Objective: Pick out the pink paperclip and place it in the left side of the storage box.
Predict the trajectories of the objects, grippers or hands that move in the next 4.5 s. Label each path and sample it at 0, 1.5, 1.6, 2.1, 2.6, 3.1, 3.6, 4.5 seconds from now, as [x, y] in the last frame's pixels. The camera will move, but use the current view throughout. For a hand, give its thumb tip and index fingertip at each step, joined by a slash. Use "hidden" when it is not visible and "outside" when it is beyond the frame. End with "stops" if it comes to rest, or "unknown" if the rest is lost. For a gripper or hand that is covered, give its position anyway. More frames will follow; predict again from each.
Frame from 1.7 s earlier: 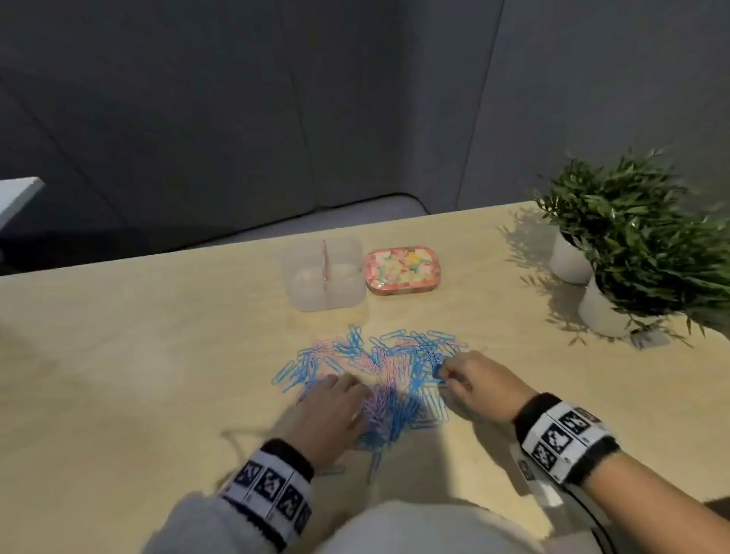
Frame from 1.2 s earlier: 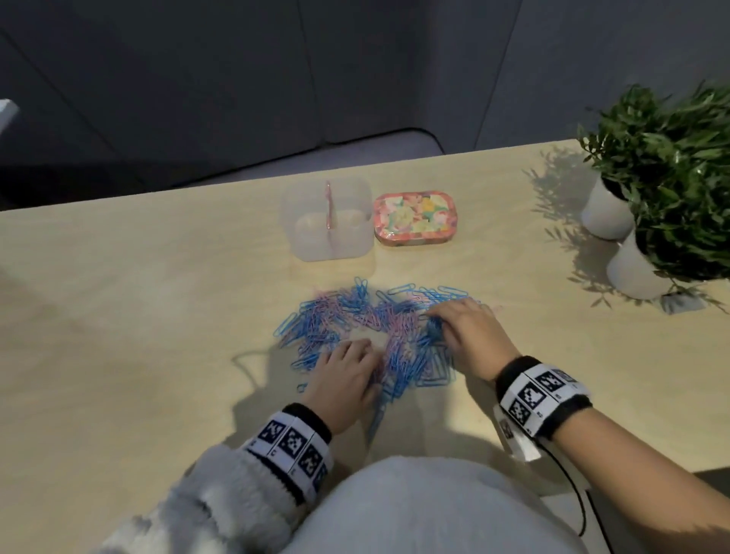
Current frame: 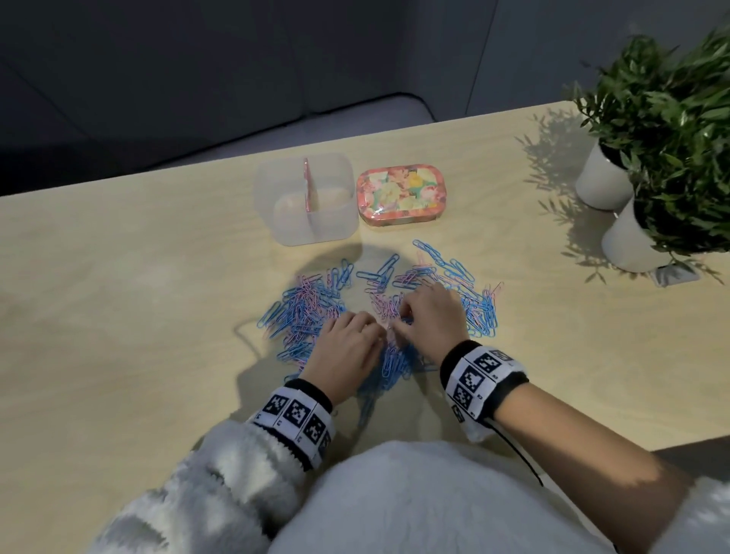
bunch of pink paperclips: hidden hidden hidden [393, 320] [389, 309] [382, 251] [284, 206] hidden
left hand: [384, 342]/[379, 340] [384, 309]/[381, 295] [382, 311]/[379, 296] [382, 316]/[381, 299] [378, 315]/[382, 304] [375, 314]/[374, 306] [364, 303]/[365, 307] [272, 174]/[276, 175]
right hand: [390, 318]/[404, 319] [407, 277]/[410, 281] [396, 296]/[395, 297] [403, 314]/[397, 304] [398, 310]/[395, 309] [385, 255]/[393, 264] [285, 194]/[286, 197] [468, 269]/[462, 281]

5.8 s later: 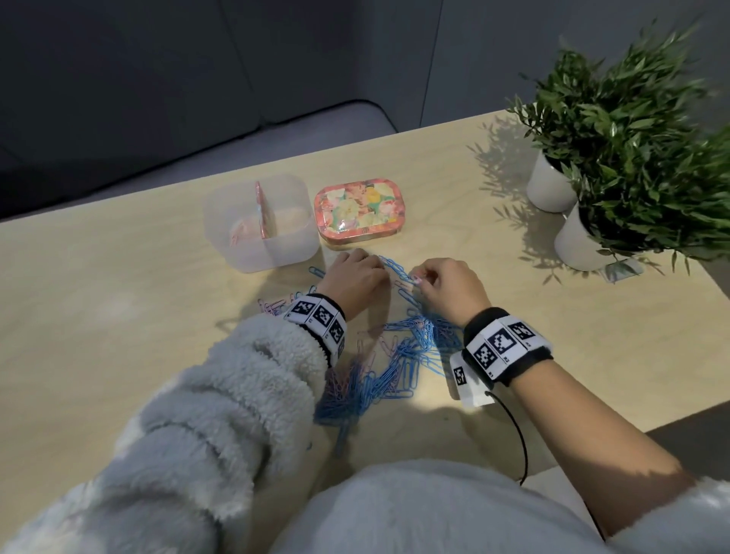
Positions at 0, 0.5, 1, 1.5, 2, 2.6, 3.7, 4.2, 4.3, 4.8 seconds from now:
left hand: [375, 282]/[387, 271] [358, 349]/[352, 336] [333, 410]/[337, 404] [310, 411]/[306, 408] [333, 360]/[333, 358] [283, 340]/[291, 333] [300, 349]/[298, 345] [304, 357]/[301, 349] [323, 369]/[318, 361] [326, 369]/[332, 362]
right hand: [421, 285]/[413, 284] [378, 296]/[373, 298] [422, 352]/[418, 349] [354, 361]/[352, 354] [368, 348]/[366, 347] [375, 337]/[379, 345] [361, 327]/[355, 323] [432, 323]/[420, 316] [407, 341]/[394, 336] [414, 331]/[406, 334]

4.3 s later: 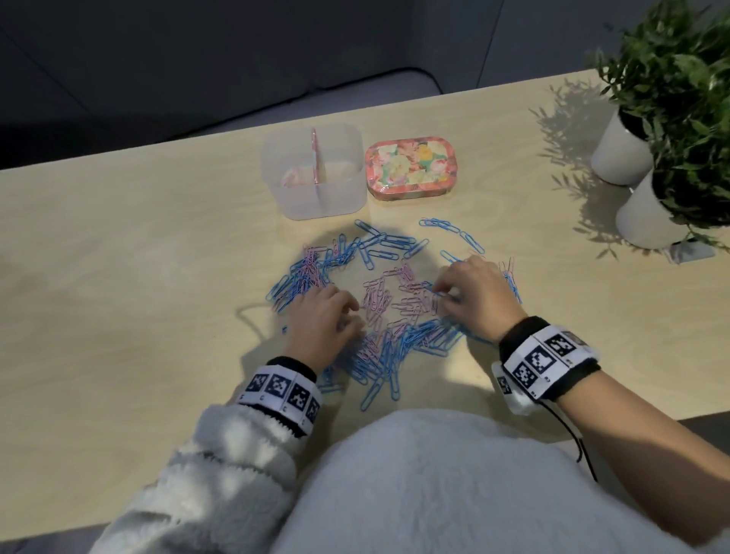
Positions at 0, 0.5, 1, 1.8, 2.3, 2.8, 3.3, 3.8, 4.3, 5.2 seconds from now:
bunch of pink paperclips: [411, 299] [411, 299] [392, 290] [390, 293] [410, 241] [341, 174] [288, 166] hidden hidden hidden
bunch of pink paperclips: [375, 299] [375, 299] [380, 291] [379, 292] [319, 211] [296, 179] hidden hidden hidden hidden
left hand: [362, 316]/[357, 308] [365, 316]/[371, 310] [377, 296]/[380, 278] [377, 289]/[376, 284] [331, 212]/[334, 207] [299, 164]/[288, 158] [284, 242]/[292, 238] [318, 314]/[312, 313] [328, 319]/[321, 310] [350, 297]/[349, 295]
right hand: [448, 298]/[434, 293] [455, 290]/[446, 293] [402, 298]/[399, 282] [401, 287]/[398, 288] [409, 252]/[408, 251] [344, 193]/[346, 198] [297, 150]/[291, 164] [342, 289]/[334, 292] [317, 291]/[313, 273] [376, 271]/[370, 274]

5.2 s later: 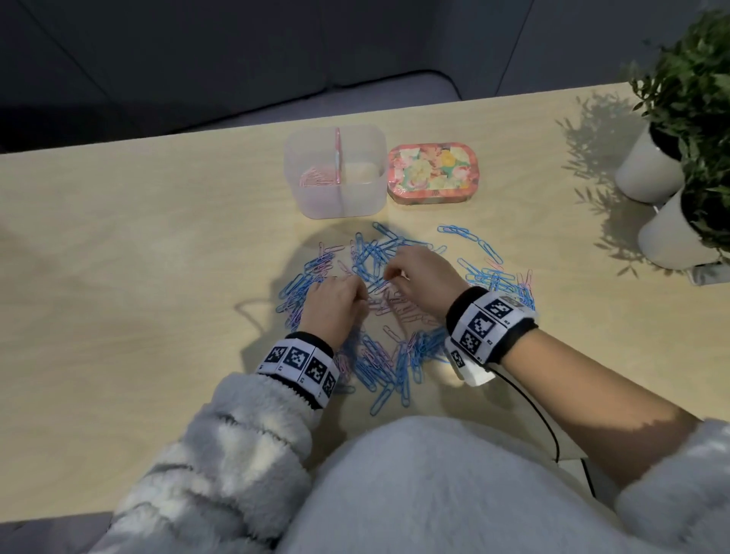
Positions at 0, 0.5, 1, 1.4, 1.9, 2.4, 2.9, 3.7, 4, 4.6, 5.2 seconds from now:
left hand: [364, 300]/[363, 298] [361, 288]/[365, 292] [359, 287]/[360, 278] [365, 313]/[364, 285] [367, 297]/[366, 276] [328, 288]/[313, 257] [324, 290]/[314, 263] [342, 305]/[342, 286] [380, 316]/[385, 306] [373, 291]/[368, 293] [395, 300]/[376, 289]
right hand: [392, 275]/[385, 277] [411, 249]/[404, 246] [437, 255]/[425, 252] [387, 274]/[381, 269] [380, 257]/[371, 245] [337, 253]/[323, 243] [346, 269]/[332, 262] [397, 279]/[382, 275] [415, 293]/[399, 291] [433, 306]/[431, 303] [447, 308]/[442, 305]

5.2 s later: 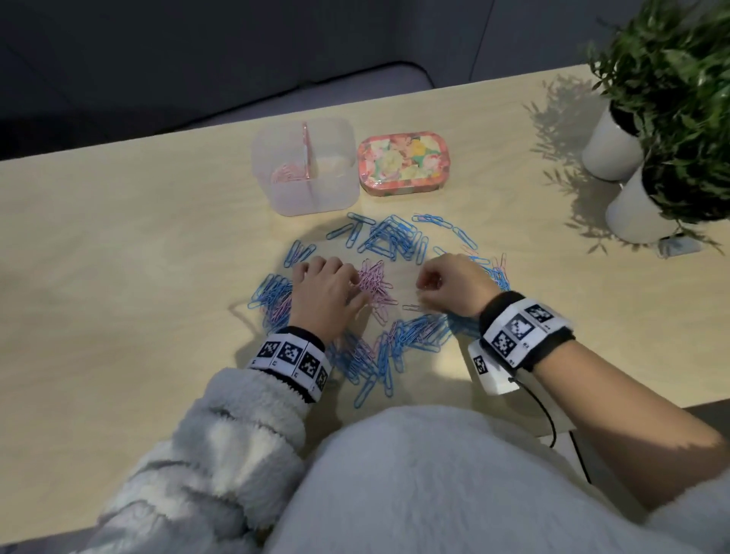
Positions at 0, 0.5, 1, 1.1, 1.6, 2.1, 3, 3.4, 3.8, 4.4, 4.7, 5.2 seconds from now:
bunch of pink paperclips: [373, 286] [361, 292] [364, 290] [366, 289] [376, 287] [380, 240] [272, 158] hidden hidden hidden hidden hidden
bunch of pink paperclips: hidden hidden hidden hidden hidden [369, 289] [369, 289] [369, 289] [375, 291] [377, 293] [386, 254] [285, 158]
left hand: [372, 292]/[354, 283] [335, 314]/[320, 300] [363, 307]/[362, 279] [362, 298]/[363, 278] [352, 286]/[354, 282] [290, 151]/[287, 149] [284, 244]/[288, 241] [364, 310]/[351, 274] [368, 303]/[369, 285] [358, 289]/[366, 284] [356, 289]/[363, 286] [347, 291]/[353, 288]
right hand: [425, 296]/[420, 294] [357, 306]/[353, 272] [372, 303]/[366, 281] [374, 291]/[365, 283] [388, 280]/[387, 279] [386, 255]/[388, 255] [292, 149]/[286, 157] [388, 276]/[389, 260] [381, 300]/[376, 285] [390, 289]/[389, 286] [388, 256]/[388, 260] [294, 154]/[290, 161]

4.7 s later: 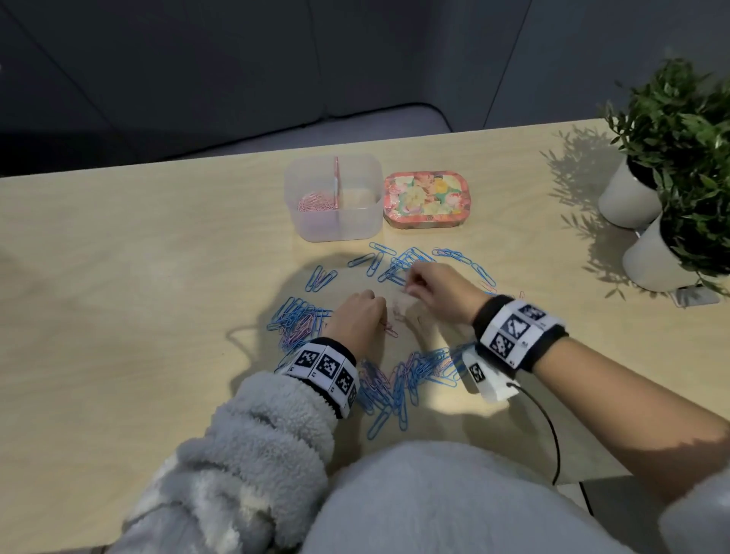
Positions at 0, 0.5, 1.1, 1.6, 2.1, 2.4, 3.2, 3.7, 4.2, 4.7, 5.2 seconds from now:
bunch of pink paperclips: [407, 286] [318, 189] hidden hidden hidden hidden hidden hidden hidden hidden hidden
pink paperclip: hidden hidden hidden [393, 308] [393, 308] [394, 307] [374, 297] [371, 311] [329, 198] hidden hidden
left hand: [375, 318]/[381, 314] [366, 318]/[372, 316] [303, 186]/[311, 189] [368, 314]/[368, 310] [380, 335]/[379, 333] [380, 333]/[387, 330] [322, 191]/[326, 193] [312, 244]/[312, 244] [308, 269]/[308, 268] [323, 276]/[317, 278] [257, 309]/[263, 316]
right hand: [409, 287]/[408, 291] [326, 186]/[322, 191] [414, 240]/[411, 254] [427, 327]/[430, 327] [426, 323]/[423, 323] [402, 297]/[398, 299] [381, 296]/[380, 295] [388, 304]/[382, 311] [335, 187]/[326, 191] [339, 282]/[334, 286] [313, 313]/[308, 311]

